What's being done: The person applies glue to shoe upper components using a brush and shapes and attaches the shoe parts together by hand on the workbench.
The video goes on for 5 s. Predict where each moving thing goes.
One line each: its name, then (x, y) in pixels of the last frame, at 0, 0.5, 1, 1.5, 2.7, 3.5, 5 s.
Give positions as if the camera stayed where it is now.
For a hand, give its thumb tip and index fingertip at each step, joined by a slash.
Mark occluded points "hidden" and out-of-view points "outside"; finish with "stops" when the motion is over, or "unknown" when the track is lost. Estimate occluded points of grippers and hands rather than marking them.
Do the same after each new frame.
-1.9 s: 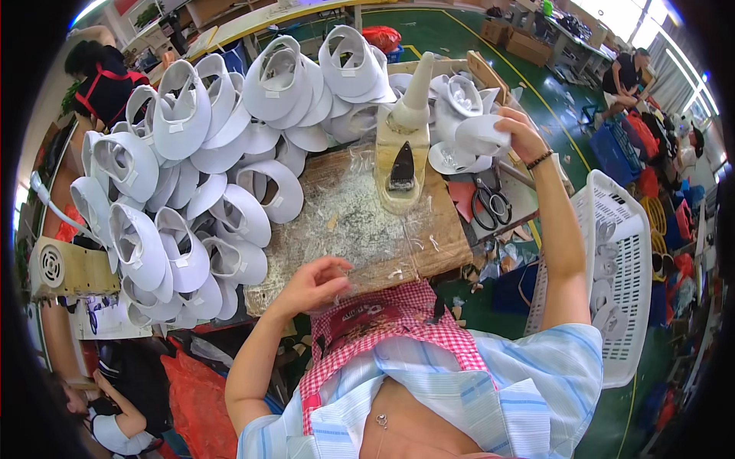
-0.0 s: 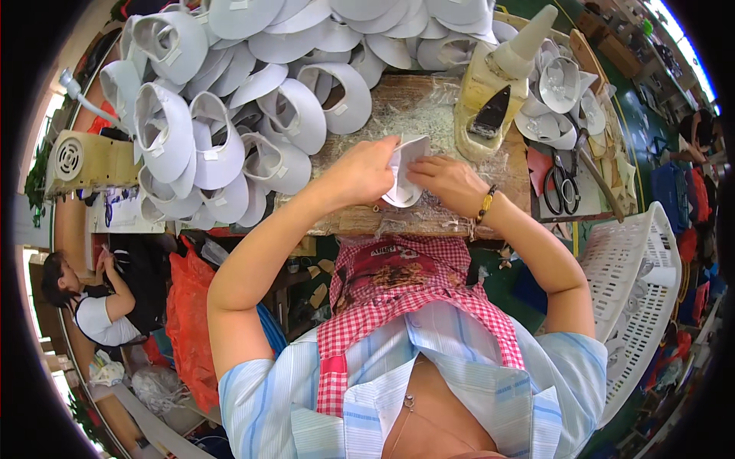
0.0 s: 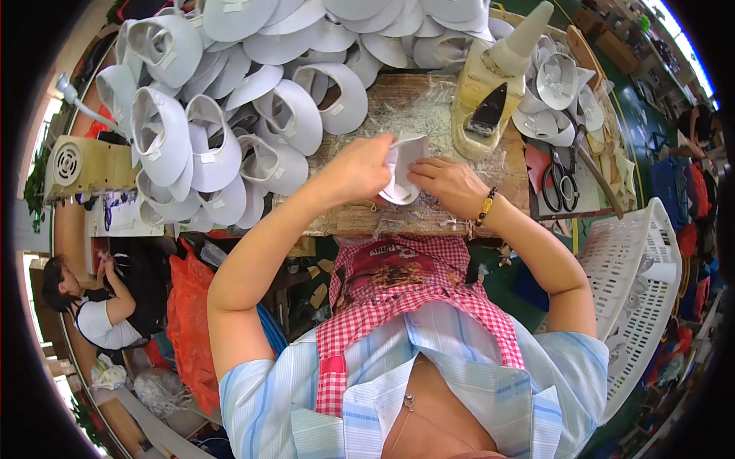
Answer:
white shoe upper: (402, 170) (406, 145) (396, 168) (387, 182) (399, 177) (402, 164) (385, 192)
black glue brush: (487, 111) (487, 111) (487, 111) (487, 111) (487, 111) (488, 113) (414, 203)
left hand: (381, 162)/(392, 143) (390, 132)/(386, 123) (373, 162)/(383, 138) (375, 168)/(387, 149) (382, 156)/(409, 151) (385, 149)/(411, 137) (363, 198)/(383, 160)
right hand: (432, 182)/(411, 168) (423, 137)/(433, 126) (421, 147)/(417, 141) (411, 208)/(398, 197) (434, 198)/(414, 177) (492, 113)/(507, 106) (408, 206)/(410, 197)

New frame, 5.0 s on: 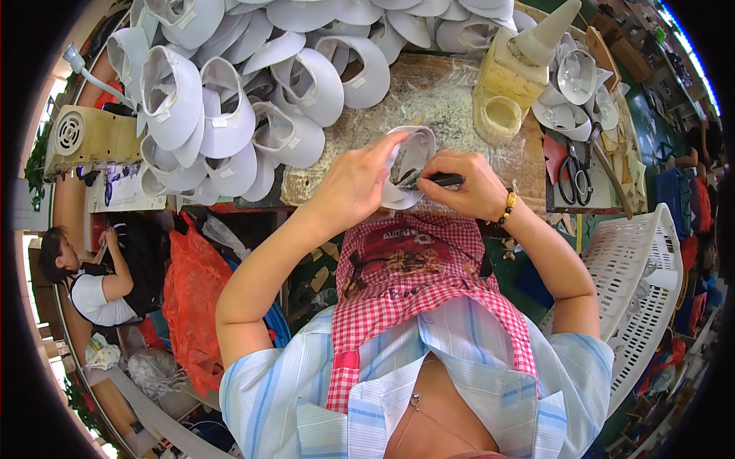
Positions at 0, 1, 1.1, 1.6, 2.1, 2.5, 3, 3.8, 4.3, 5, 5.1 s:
white shoe upper: (408, 166) (374, 179) (377, 174) (389, 169) (382, 177) (359, 119) (384, 129) (392, 147) (397, 156) (375, 148) (377, 147)
black glue brush: (436, 180) (413, 169) (402, 156) (530, 128) (418, 189) (537, 110) (507, 129) (497, 134) (473, 108) (516, 133) (444, 157)
left hand: (384, 172)/(407, 133) (348, 194)/(354, 163) (349, 189)/(362, 160) (377, 140)/(382, 132) (365, 153)/(386, 126) (312, 132)/(311, 109) (347, 166)/(352, 152) (365, 172)/(363, 181) (371, 188)/(373, 193) (337, 163)/(343, 160) (338, 165)/(345, 163)
right hand: (431, 183)/(432, 174) (410, 180)/(408, 174) (405, 158)/(407, 152) (533, 123)/(536, 122) (412, 197)/(416, 187) (535, 100)/(533, 101) (526, 114)/(519, 126) (510, 117)/(502, 136) (467, 92)/(472, 113) (517, 123)/(517, 126) (454, 152)/(451, 146)

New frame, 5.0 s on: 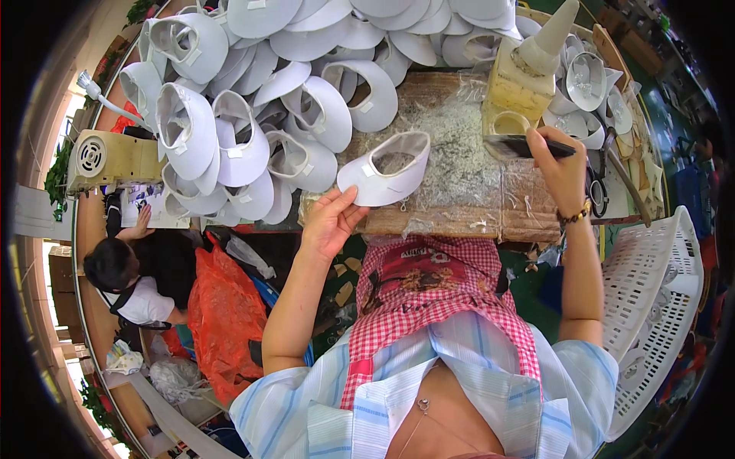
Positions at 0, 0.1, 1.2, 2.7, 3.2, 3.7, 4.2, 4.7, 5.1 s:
white shoe upper: (385, 170) (387, 168) (387, 170) (287, 129) (300, 120) stops
white shoe upper with bow: (577, 127) (577, 127) (577, 127) (577, 127) (585, 124) (559, 176) (535, 144) (554, 226) (624, 182)
black glue brush: (526, 147) (453, 177) (442, 190) (561, 157) (600, 140) (584, 237) (584, 140) (576, 147) (576, 147)
left hand: (350, 184)/(357, 181) (352, 186)/(359, 184) (356, 192)/(365, 186) (290, 167)/(305, 172) (365, 181)/(377, 191) (531, 164)/(532, 175) (499, 165)/(506, 143) (526, 214)/(533, 209) (605, 175)/(603, 180)
right hand: (526, 137)/(527, 139) (462, 172)/(459, 165) (446, 181)/(445, 175) (539, 154)/(544, 157) (600, 154)/(598, 146) (575, 221)/(572, 206) (577, 170)/(578, 141) (497, 321)/(501, 318) (490, 317)/(491, 316)

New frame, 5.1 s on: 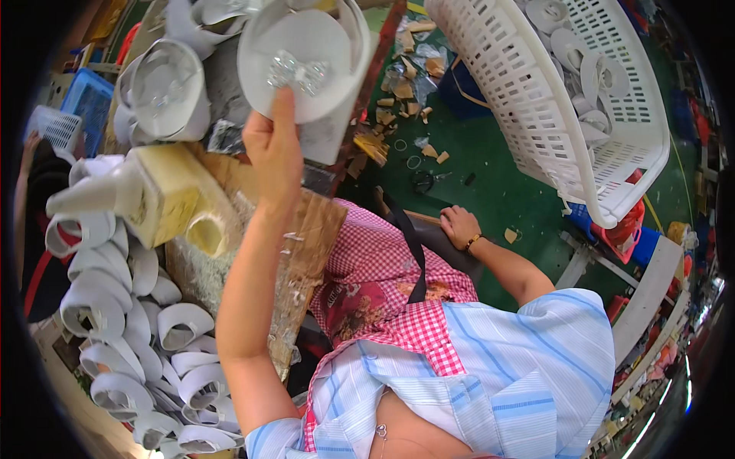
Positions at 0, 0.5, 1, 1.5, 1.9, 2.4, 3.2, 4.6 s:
white shoe upper with bow: (302, 55) (266, 61) (252, 60) (247, 51) (194, 100) hidden hidden (170, 45)
black scissors: (426, 181) (426, 181) (426, 181) (426, 181) (426, 181) (426, 181) (430, 181) (492, 93)
left hand: (282, 93)/(295, 88) (245, 92)/(246, 88) (231, 92)/(228, 87) (229, 82)/(226, 79) (209, 91)/(219, 86) (249, 94)/(256, 101) (251, 75)/(240, 83) (148, 112)/(159, 94)
right hand: (441, 221)/(443, 215) (430, 193)/(434, 192) (530, 158)/(519, 140) (558, 152)/(547, 138) (422, 186)/(420, 188) (409, 194)/(415, 194) (403, 178)/(411, 180) (516, 122)/(490, 90)

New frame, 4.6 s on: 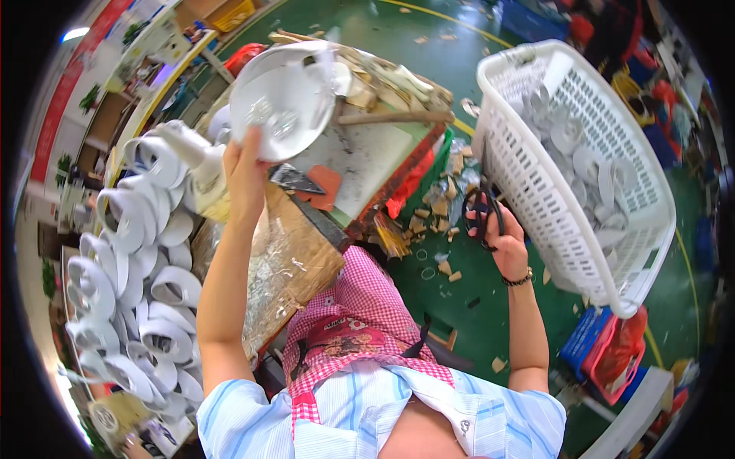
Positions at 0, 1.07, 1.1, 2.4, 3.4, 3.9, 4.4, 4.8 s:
white shoe upper with bow: (285, 101) (249, 337) (250, 341) (235, 329) (219, 319) stops
black glue brush: (295, 180) (295, 180) (295, 180) (285, 146) (224, 258) (225, 268) (219, 260) (228, 277)
black scissors: (483, 213) (363, 98) stops
left hand: (255, 134)/(264, 127) (256, 357)/(260, 344) (255, 360)/(260, 346) (240, 349)/(244, 341) (230, 340)/(227, 333) stops
right hand: (497, 239)/(483, 210) (255, 342)/(238, 310) (255, 345)/(241, 315) (306, 159)/(303, 152) (235, 261)/(254, 256) (242, 268)/(254, 262) (229, 258)/(248, 261) (251, 278)/(249, 271)

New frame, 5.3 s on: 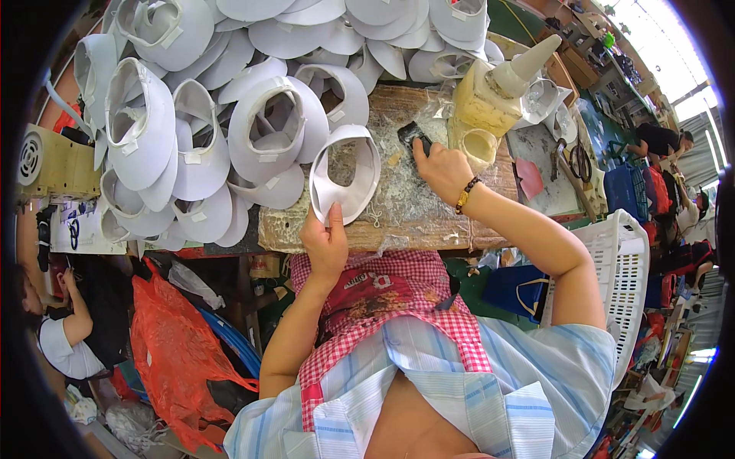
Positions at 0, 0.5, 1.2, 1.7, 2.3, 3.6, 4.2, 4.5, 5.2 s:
white shoe upper with bow: (345, 176) (344, 173) (343, 165) (360, 191) (354, 197) (389, 193) (389, 178) (391, 174) (359, 165)
black glue brush: (415, 139) (495, 134) (505, 132) (480, 143) (372, 170) (409, 215) (419, 214) (432, 199) hidden
left hand: (337, 204)/(334, 194) (330, 201)/(328, 187) (321, 193)/(326, 186) (343, 211)/(348, 206) (338, 218)/(344, 215) (388, 167)/(394, 170) (384, 146)/(392, 142) (389, 140)/(395, 138) (344, 134)/(357, 117)
right hand: (432, 167)/(422, 140) (507, 160)/(493, 123) (508, 127)/(507, 137) (484, 141)/(484, 130) (372, 175)/(371, 164) (422, 206)/(391, 194) (429, 213)/(398, 189) (442, 199)/(432, 181) (399, 201)/(399, 196)

